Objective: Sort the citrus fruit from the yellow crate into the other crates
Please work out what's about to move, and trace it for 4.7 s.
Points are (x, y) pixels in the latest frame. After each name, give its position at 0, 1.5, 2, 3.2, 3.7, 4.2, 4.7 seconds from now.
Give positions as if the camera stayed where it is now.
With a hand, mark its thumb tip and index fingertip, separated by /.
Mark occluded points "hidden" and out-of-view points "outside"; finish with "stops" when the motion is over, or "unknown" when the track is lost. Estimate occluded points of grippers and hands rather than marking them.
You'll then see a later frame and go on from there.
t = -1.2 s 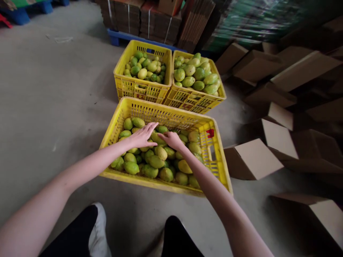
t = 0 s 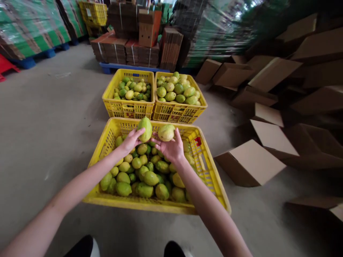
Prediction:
yellow-green bumpy lemon: (144, 129) (136, 140) (133, 139) (138, 142) (142, 146) (144, 142) (147, 140)
large yellow-green lemon: (166, 133) (161, 143) (163, 148) (159, 146) (157, 148) (159, 141) (162, 139)
left hand: (145, 129)/(146, 130) (134, 127)/(144, 131) (132, 130)/(140, 132) (137, 135)/(142, 138) (143, 138)/(146, 144) (150, 151)/(145, 136) (145, 142)/(143, 133)
right hand: (172, 127)/(155, 133) (165, 137)/(158, 137) (164, 138)/(159, 139) (158, 140)/(157, 141) (154, 142)/(154, 144) (154, 149)/(161, 137) (158, 143)/(167, 137)

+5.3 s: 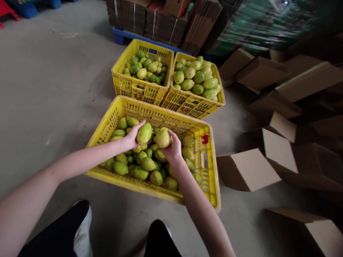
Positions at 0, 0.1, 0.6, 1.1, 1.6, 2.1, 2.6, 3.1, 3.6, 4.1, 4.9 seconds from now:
yellow-green bumpy lemon: (144, 133) (145, 132) (144, 132) (143, 129) (143, 131) (144, 140) (140, 127) (144, 140) (152, 122) (150, 120) (145, 129)
large yellow-green lemon: (163, 138) (163, 137) (164, 140) (165, 139) (170, 139) (167, 148) (166, 138) (168, 135) (169, 131) (162, 131) (171, 144)
left hand: (145, 121)/(153, 125) (145, 120)/(154, 125) (148, 120)/(150, 121) (142, 116)/(148, 119) (148, 116)/(153, 124) (154, 126)/(157, 137) (140, 114)/(150, 116) (148, 127)/(153, 130) (156, 133)/(152, 114) (147, 112)/(153, 113) (142, 114)/(151, 121)
right hand: (167, 130)/(163, 130) (168, 129)/(164, 130) (166, 129)/(164, 132) (168, 130)/(162, 131) (178, 127)/(171, 128) (171, 138)/(164, 137) (173, 127)/(167, 128) (133, 147)/(144, 131) (159, 135)/(174, 125) (162, 134)/(166, 128) (177, 130)/(164, 135)

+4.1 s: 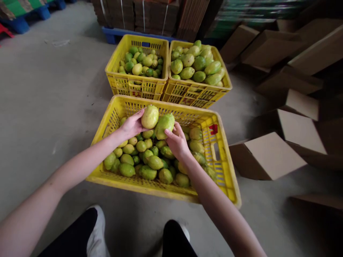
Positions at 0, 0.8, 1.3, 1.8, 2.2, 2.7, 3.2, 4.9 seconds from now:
yellow-green bumpy lemon: (150, 117) (146, 126) (143, 121) (147, 122) (147, 125) (146, 129) (147, 127) (145, 47)
large yellow-green lemon: (165, 126) (177, 140) (166, 134) (166, 131) (169, 133) (170, 135) (171, 135) (179, 135)
left hand: (146, 109)/(153, 109) (141, 112)/(152, 117) (141, 112)/(153, 114) (144, 116)/(154, 121) (145, 115)/(153, 117) (145, 118)/(155, 120) (148, 116)/(157, 117) (143, 27)/(138, 40)
right hand: (165, 130)/(168, 123) (181, 123)/(167, 130) (171, 122)/(161, 124) (169, 124)/(166, 125) (172, 124)/(168, 125) (173, 123)/(163, 123) (174, 122)/(169, 124) (183, 125)/(182, 126)

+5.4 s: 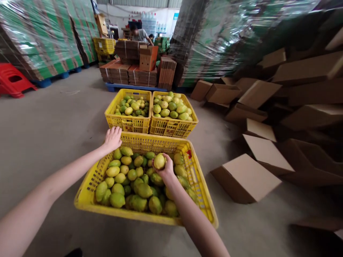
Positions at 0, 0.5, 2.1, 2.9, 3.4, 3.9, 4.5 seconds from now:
large yellow-green lemon: (160, 161) (156, 162) (190, 104) (185, 109) stops
long yellowish lemon with a dark spot: hidden hidden hidden (142, 189) (144, 172) (134, 156) (132, 150)
left hand: (120, 139)/(120, 130) (116, 137)/(114, 130) (114, 141)/(109, 140) (113, 140)/(109, 132) (141, 154)/(142, 155) (134, 149)/(138, 153) (133, 150)/(133, 149)
right hand: (162, 154)/(161, 155) (158, 157)/(154, 155) (191, 106)/(188, 107) (146, 194)/(143, 176) (140, 170)/(143, 167) (146, 167)/(146, 171) (138, 186)/(140, 174)

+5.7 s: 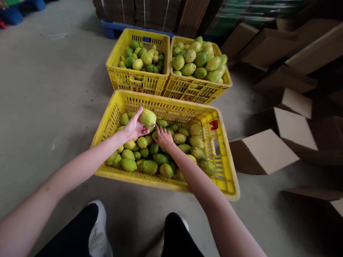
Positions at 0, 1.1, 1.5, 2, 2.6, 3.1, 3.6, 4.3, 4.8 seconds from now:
long yellowish lemon with a dark spot: (147, 117) (156, 128) (156, 130) (159, 125) (159, 126) (159, 125) (160, 124) (159, 124) (154, 129)
plump green lemon: hidden (174, 133) (172, 137) (172, 138) (169, 140) (170, 138) (172, 135) (172, 136) (166, 140)
left hand: (143, 106)/(154, 119) (161, 139)/(159, 123) (160, 140)/(159, 121) (161, 136)/(162, 115) (160, 137)/(161, 124) (162, 135)/(158, 118) (163, 136)/(155, 120) (154, 122)/(156, 122) (158, 126)/(159, 129)
right hand: (154, 137)/(156, 127) (167, 136)/(175, 123) (164, 140)/(173, 126) (164, 141)/(172, 127) (162, 143)/(169, 130) (163, 141)/(170, 130) (169, 137)/(181, 130) (177, 132)/(172, 129) (168, 135)/(165, 133)

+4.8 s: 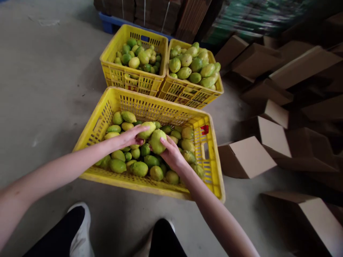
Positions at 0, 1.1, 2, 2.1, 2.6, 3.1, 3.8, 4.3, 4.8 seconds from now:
long yellowish lemon with a dark spot: (146, 130) (146, 133) (149, 128) (148, 126) (153, 133) (154, 132) (152, 125) (153, 123) (150, 128)
plump green lemon: (158, 141) (165, 142) (165, 136) (167, 137) (169, 137) (169, 138) (165, 136) (166, 132) (165, 136)
left hand: (151, 127)/(152, 129) (143, 123)/(149, 139) (154, 131)/(148, 128) (153, 131)/(145, 124) (155, 145)/(152, 127) (155, 144)/(154, 126) (153, 130)/(154, 128) (148, 123)/(148, 123) (155, 138)/(150, 126)
right hand: (160, 137)/(158, 135) (168, 133)/(157, 136) (159, 144)/(168, 128) (159, 145)/(168, 127) (165, 142)/(167, 128) (164, 145)/(170, 129) (168, 133)/(165, 132) (174, 132)/(171, 128) (162, 139)/(163, 131)

